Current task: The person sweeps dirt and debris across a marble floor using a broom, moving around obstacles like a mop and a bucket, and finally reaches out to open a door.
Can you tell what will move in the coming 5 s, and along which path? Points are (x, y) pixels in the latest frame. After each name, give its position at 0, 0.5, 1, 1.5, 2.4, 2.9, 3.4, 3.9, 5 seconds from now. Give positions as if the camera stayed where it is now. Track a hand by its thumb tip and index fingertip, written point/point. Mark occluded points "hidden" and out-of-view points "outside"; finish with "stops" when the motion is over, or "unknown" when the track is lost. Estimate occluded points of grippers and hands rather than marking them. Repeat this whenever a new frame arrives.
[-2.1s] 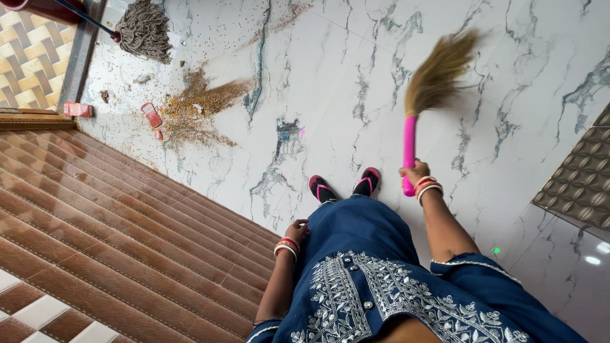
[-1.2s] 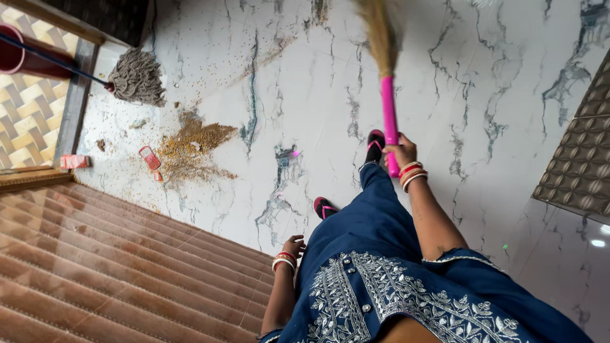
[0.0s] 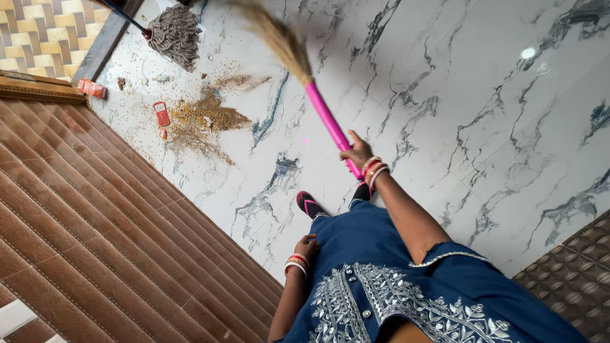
grass broom with pink handle: (310, 86) (387, 142) (215, 133) (370, 154) (336, 111) (455, 73) (343, 4) outside outside
left hand: (317, 236)/(318, 232) (275, 242)/(278, 238) (254, 249)/(256, 245) (265, 234)/(269, 229) (263, 225)/(265, 221) (301, 176)/(304, 173) (310, 169)/(311, 167) (298, 136)/(301, 132) (239, 133)/(243, 132)
right hand: (342, 158)/(350, 128) (363, 185)/(366, 185) (241, 174)/(243, 171) (336, 191)/(338, 189) (324, 181)/(333, 167) (415, 98)/(418, 100) (353, 69)/(359, 58) (343, 74)/(360, 55) (278, 43)/(284, 31)

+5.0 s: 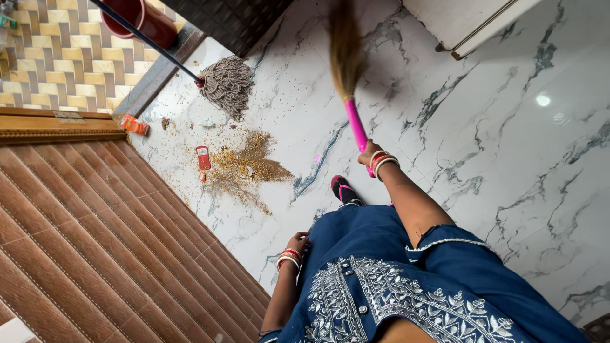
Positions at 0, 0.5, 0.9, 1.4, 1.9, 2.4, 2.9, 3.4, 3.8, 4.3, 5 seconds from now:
grass broom with pink handle: (349, 99) (345, 122) (387, 147) (322, 138) (350, 95) (366, 31) outside outside outside outside outside
left hand: (310, 234)/(311, 230) (329, 229)/(332, 223) (341, 257)/(342, 252) (332, 265)/(332, 260) (314, 259)/(318, 257) (307, 225)/(312, 228) (292, 155)/(299, 163) (248, 103)/(260, 118) (228, 73)/(233, 86) (215, 56)/(218, 70) (219, 79)/(222, 89)
right hand: (360, 159)/(367, 146) (376, 197)/(379, 169) (399, 207)/(401, 198) (370, 200)/(370, 170) (371, 149)/(373, 139) (364, 88)/(368, 84) (336, 35)/(338, 31) outside outside outside outside

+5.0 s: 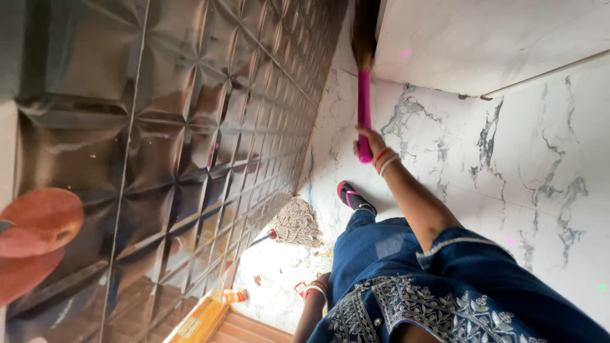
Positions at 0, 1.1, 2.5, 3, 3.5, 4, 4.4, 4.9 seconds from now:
grass broom with pink handle: (364, 73) (444, 158) outside outside outside outside outside outside
pile of dirt and grain debris: (335, 274) (335, 274) (335, 274) (335, 274) outside outside outside (353, 332)
left hand: (335, 272)/(338, 275) (430, 319)/(428, 315) outside outside outside outside outside/(526, 339) (534, 322)/(530, 312)
right hand: (356, 126)/(358, 136) (488, 208)/(490, 204) outside outside outside outside outside (377, 335)/(363, 329)

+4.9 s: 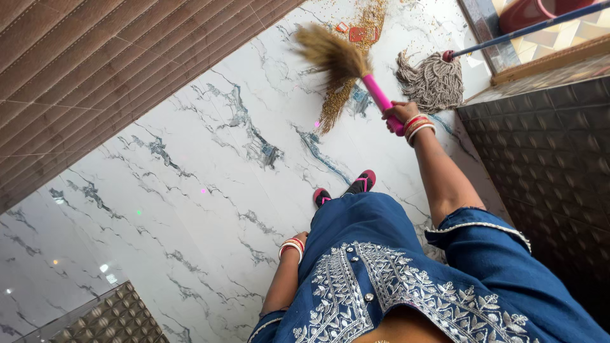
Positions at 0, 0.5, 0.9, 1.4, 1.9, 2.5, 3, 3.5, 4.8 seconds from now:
grass broom with pink handle: (366, 78) (339, 64) (233, 167) (288, 83) (401, 13) (346, 161) (423, 88) (433, 16) (291, 200)
pile of dirt and grain debris: (348, 71) (361, 55) (361, 55) (361, 55) (361, 55) (361, 55) (378, 36) (379, 24) (371, 12)
left hand: (312, 235)/(310, 233) (295, 233)/(297, 232) (291, 243)/(295, 238) (308, 248)/(311, 240) (350, 231)/(349, 225) (372, 234)/(371, 227) (381, 231)/(378, 225) (379, 235)/(375, 228) (340, 259)/(339, 253)
right hand: (385, 116)/(388, 103) (352, 133)/(361, 112) (280, 198)/(275, 176) (310, 104)/(312, 106) (435, 59)/(432, 60) (398, 173)/(388, 163) (463, 116)/(457, 109) (466, 54)/(461, 52) (342, 215)/(332, 191)

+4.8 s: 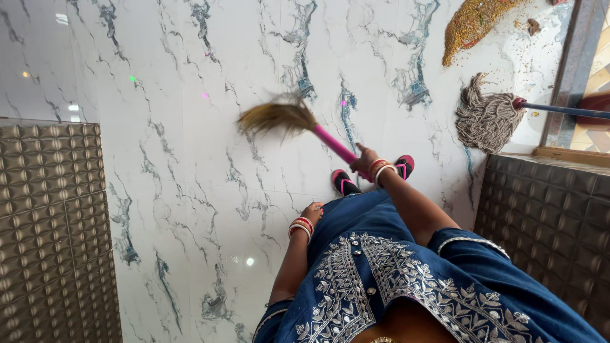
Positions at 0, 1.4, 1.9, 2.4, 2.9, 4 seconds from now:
grass broom with pink handle: (315, 128) (196, 25) outside outside outside outside
pile of dirt and grain debris: (474, 23) (474, 23) (474, 23) outside outside outside
left hand: (324, 207)/(325, 202) (285, 162)/(284, 160) (253, 99)/(257, 96) (240, 44)/(245, 43) (253, 21)/(259, 23) outside
right hand: (353, 168)/(356, 143) (222, 49)/(226, 51) outside outside (385, 27)/(385, 29) outside

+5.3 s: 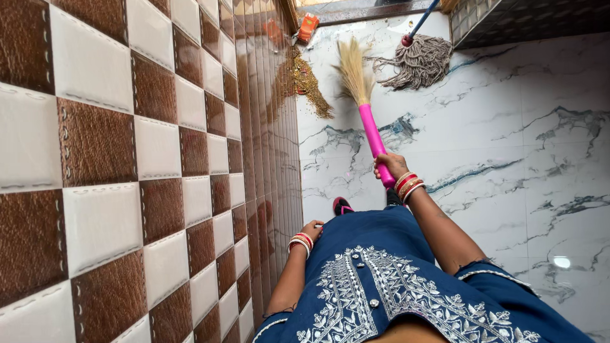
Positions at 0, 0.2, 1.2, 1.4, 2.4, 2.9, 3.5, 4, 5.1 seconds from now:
grass broom with pink handle: (364, 107) (363, 134) (376, 89) (394, 99) (403, 41) (421, 47) (430, 49) (411, 46) (407, 90)
left hand: (325, 226)/(326, 222) (320, 231)/(322, 227) (319, 222)/(321, 217) (321, 220)/(323, 216) (378, 196)/(378, 192) (399, 170)/(398, 167) (399, 175)/(398, 172) (394, 177)/(393, 173) (351, 204)/(351, 200)
right hand: (377, 159)/(376, 159) (365, 184)/(367, 186) (377, 152)/(382, 139) (381, 147)/(382, 146) (431, 96)/(427, 89) (444, 86)/(441, 89) (438, 85)/(437, 90) (442, 107)/(436, 98) (416, 146)/(413, 144)

